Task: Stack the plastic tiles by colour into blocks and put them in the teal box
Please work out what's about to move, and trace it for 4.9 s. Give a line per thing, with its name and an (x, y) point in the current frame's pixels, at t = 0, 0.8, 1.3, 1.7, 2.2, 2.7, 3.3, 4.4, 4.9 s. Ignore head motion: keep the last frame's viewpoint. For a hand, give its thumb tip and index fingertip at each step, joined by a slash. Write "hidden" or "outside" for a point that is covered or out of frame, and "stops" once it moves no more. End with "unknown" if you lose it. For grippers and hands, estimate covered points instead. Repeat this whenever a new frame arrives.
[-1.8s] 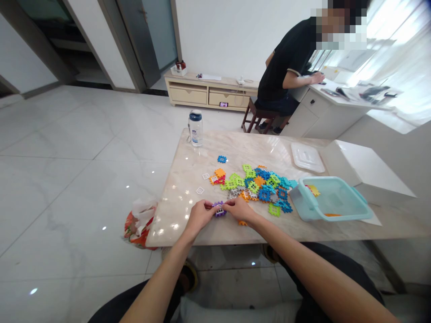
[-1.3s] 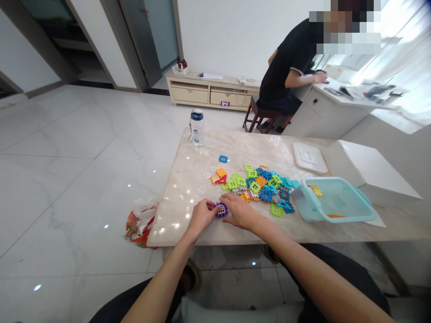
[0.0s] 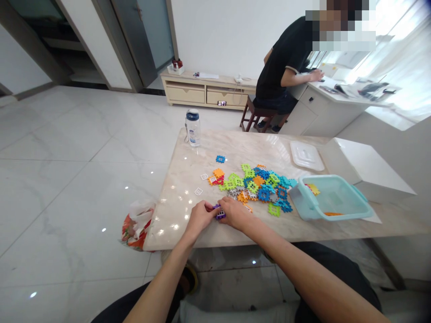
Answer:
stack of purple tiles: (220, 212) (222, 213) (221, 214) (220, 214) (224, 210) (222, 199) (221, 207) (225, 214) (224, 212)
left hand: (220, 209)/(213, 210) (221, 211)/(216, 212) (221, 211)/(215, 212) (220, 212)/(211, 210) (219, 202)/(210, 200) (217, 195)/(226, 198) (227, 207)/(228, 207) (233, 216)/(234, 206) (235, 214)/(234, 205)
right hand: (221, 221)/(220, 209) (227, 210)/(228, 216) (224, 223)/(221, 211) (223, 221)/(220, 212) (226, 217)/(224, 210) (218, 211)/(217, 192) (213, 222)/(210, 201) (216, 232)/(210, 206) (221, 224)/(212, 204)

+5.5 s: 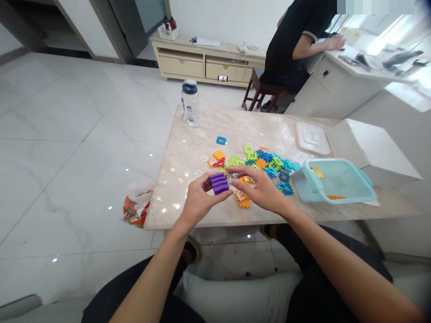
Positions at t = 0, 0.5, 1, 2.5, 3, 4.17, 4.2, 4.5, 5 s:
stack of purple tiles: (220, 183) (220, 195) (215, 195) (214, 193) (214, 195) (221, 201) stops
left hand: (232, 193)/(225, 176) (230, 194)/(231, 192) (224, 194)/(227, 192) (222, 190)/(224, 190) (222, 192)/(226, 192) (194, 180)/(192, 177) stops
right hand: (231, 186)/(226, 170) (218, 207)/(213, 189) (208, 212)/(208, 192) (208, 209)/(208, 188) (209, 209)/(208, 192) (223, 207)/(221, 199) (223, 207)/(221, 199) (223, 208)/(221, 199) (221, 210)/(220, 198)

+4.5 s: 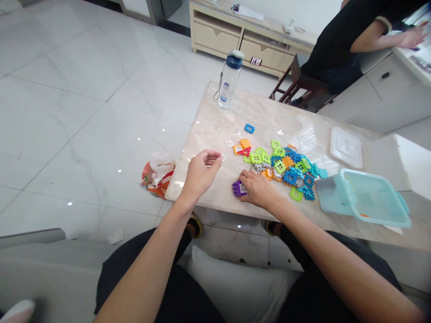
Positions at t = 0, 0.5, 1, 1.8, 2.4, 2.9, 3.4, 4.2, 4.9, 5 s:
left hand: (224, 160)/(222, 157) (224, 161)/(222, 157) (242, 152)/(236, 150) (257, 155)/(248, 151) (235, 145)/(229, 143) (248, 151)/(239, 148) (251, 157)/(246, 155) (241, 157)/(239, 154) stops
right hand: (241, 195)/(240, 186) (239, 196)/(239, 185) (284, 191)/(279, 183) (302, 177)/(299, 173) (317, 171)/(310, 168) (274, 189)/(269, 181) (267, 203)/(263, 190) (241, 204)/(234, 181) (240, 198)/(234, 184) (239, 196)/(234, 184)

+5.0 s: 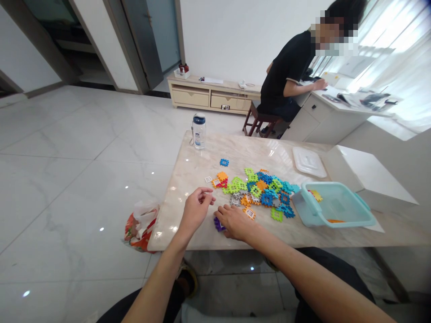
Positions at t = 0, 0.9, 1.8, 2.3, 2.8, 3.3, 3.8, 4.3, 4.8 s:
stack of purple tiles: (220, 223) (223, 222) (222, 222) (214, 216) (195, 213) (193, 208) stops
left hand: (213, 195)/(212, 192) (210, 194)/(210, 191) (210, 193)/(210, 190) (206, 191)/(206, 188) (195, 188)/(196, 185) (228, 197)/(226, 194) (247, 203)/(245, 202) (241, 203)/(239, 201) (237, 196)/(233, 193)
right hand: (225, 231)/(218, 219) (236, 234)/(231, 215) (227, 232)/(224, 217) (219, 225)/(218, 213) (196, 226)/(197, 204) (266, 188)/(265, 187) (257, 194)/(259, 182) (260, 197)/(258, 192) (288, 177)/(283, 174)

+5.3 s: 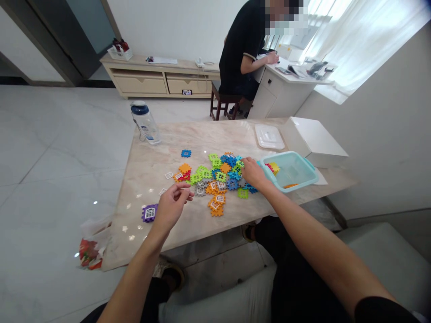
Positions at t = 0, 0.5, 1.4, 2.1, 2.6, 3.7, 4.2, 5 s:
lime green tile: (238, 166) (240, 169) (238, 168) (236, 170) (227, 162) (196, 189) (187, 199) (190, 191)
left hand: (192, 189)/(191, 187) (185, 192)/(186, 190) (189, 197)/(191, 195) (191, 196)/(192, 195) (194, 196)/(195, 195) (197, 194)/(203, 197) unknown
right hand: (244, 167)/(241, 163) (235, 173)/(239, 167) (239, 171)/(239, 170) (240, 173)/(236, 168) (233, 167)/(227, 163) (203, 191)/(194, 190) (193, 198)/(186, 198) (190, 191)/(192, 188)

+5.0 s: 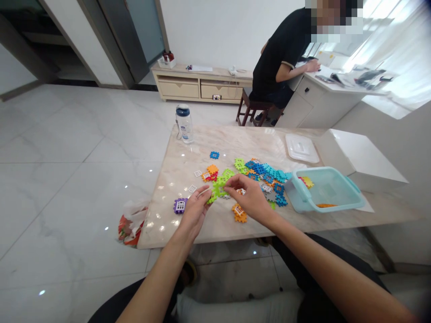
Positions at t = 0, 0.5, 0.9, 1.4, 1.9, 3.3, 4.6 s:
lime green tile: (218, 190) (222, 194) (224, 194) (221, 199) (221, 196) (219, 196) (219, 193)
left hand: (214, 192)/(209, 187) (217, 190)/(214, 184) (219, 191)/(217, 186) (224, 193)/(218, 190) (228, 196)/(227, 196) (224, 197)/(220, 206) (223, 196)/(222, 198)
right hand: (224, 190)/(226, 188) (224, 193)/(230, 187) (226, 193)/(231, 190) (219, 208)/(214, 193) (223, 204)/(216, 191) (223, 204)/(216, 190) (223, 195)/(223, 196)

